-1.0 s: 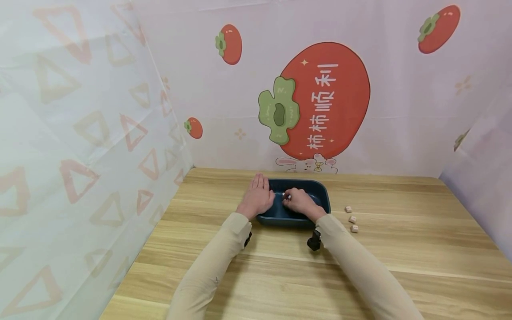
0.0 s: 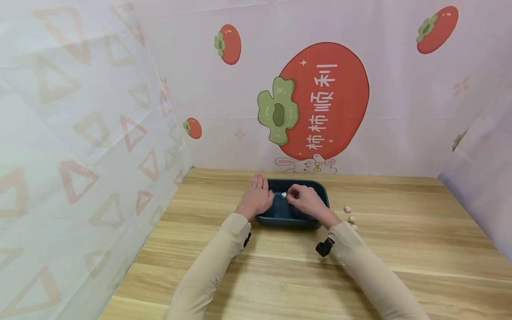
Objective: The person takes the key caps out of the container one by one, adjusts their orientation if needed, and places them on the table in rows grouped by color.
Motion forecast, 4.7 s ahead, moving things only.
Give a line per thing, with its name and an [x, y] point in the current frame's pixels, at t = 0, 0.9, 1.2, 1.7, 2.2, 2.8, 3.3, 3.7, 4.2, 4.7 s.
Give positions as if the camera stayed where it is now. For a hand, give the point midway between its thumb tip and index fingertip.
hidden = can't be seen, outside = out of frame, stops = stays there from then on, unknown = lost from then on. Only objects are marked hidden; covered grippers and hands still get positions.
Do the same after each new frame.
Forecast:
beige key cap: [290, 196] hidden hidden hidden [331, 214] [343, 218] [353, 222] [359, 229] [357, 235] [357, 239]
right hand: [287, 198] [302, 204] [309, 205] [322, 212] [332, 219] [347, 217] [358, 224] [360, 231] [357, 237] [356, 241]

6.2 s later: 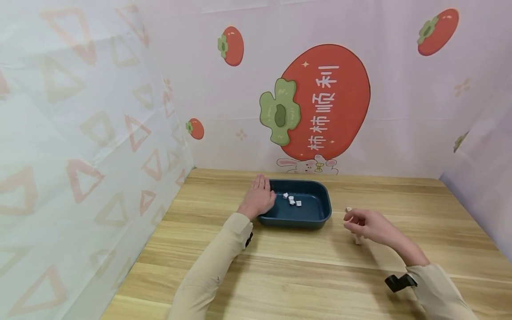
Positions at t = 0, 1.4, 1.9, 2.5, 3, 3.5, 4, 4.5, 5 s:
white key cap: [298, 204] [298, 204] [298, 204] [298, 204] [298, 204] [298, 203] [297, 202] [301, 198] [312, 197]
right hand: [346, 225] [310, 201] [302, 201] [299, 203] [298, 204] [297, 205] [297, 204] [299, 200] [312, 199]

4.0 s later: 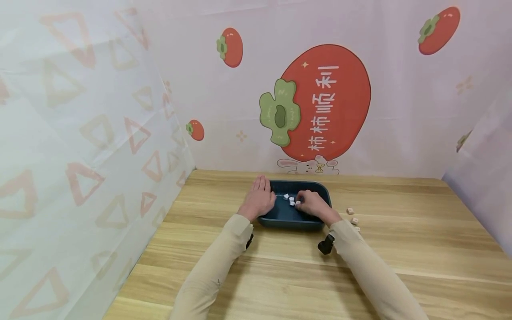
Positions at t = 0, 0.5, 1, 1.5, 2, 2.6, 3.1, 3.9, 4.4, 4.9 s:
white key cap: [298, 203] [301, 199] [313, 198] [319, 198] [334, 200] [351, 203] [359, 209] stops
right hand: [297, 205] [300, 201] [312, 200] [319, 200] [334, 202] [350, 206] [359, 212] [360, 214] [358, 208] [344, 200]

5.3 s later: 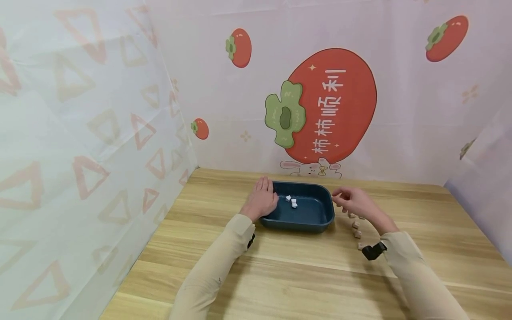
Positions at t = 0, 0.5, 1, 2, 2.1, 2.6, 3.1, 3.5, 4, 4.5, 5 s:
white key cap: [294, 205] [294, 205] [294, 205] [294, 205] [294, 205] [294, 205] [295, 203] [296, 202] [301, 198] [311, 198] [332, 197]
right hand: [333, 200] [320, 201] [306, 202] [298, 206] [298, 206] [295, 207] [295, 207] [296, 204] [302, 200] [311, 200] [330, 199]

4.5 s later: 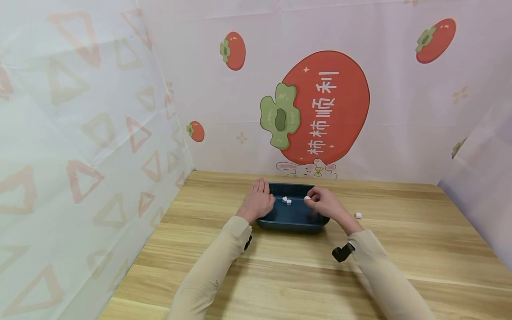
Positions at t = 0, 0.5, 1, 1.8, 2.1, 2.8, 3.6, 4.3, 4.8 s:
white key cap: [307, 198] [327, 198] [342, 202] [357, 216] [360, 218] [360, 223] [360, 223] hidden hidden
right hand: [307, 200] [326, 199] [340, 204] [357, 218] [360, 221] [360, 225] [360, 224] [347, 214] [334, 208]

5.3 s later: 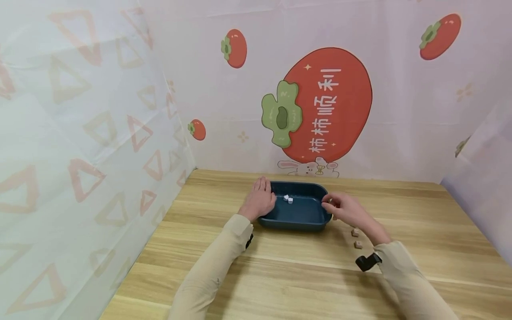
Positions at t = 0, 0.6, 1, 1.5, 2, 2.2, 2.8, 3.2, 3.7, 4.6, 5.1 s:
right hand: [323, 206] [312, 204] [306, 205] [297, 204] [294, 204] [294, 203] [291, 202] [290, 201] [287, 201] [292, 201] [295, 201]

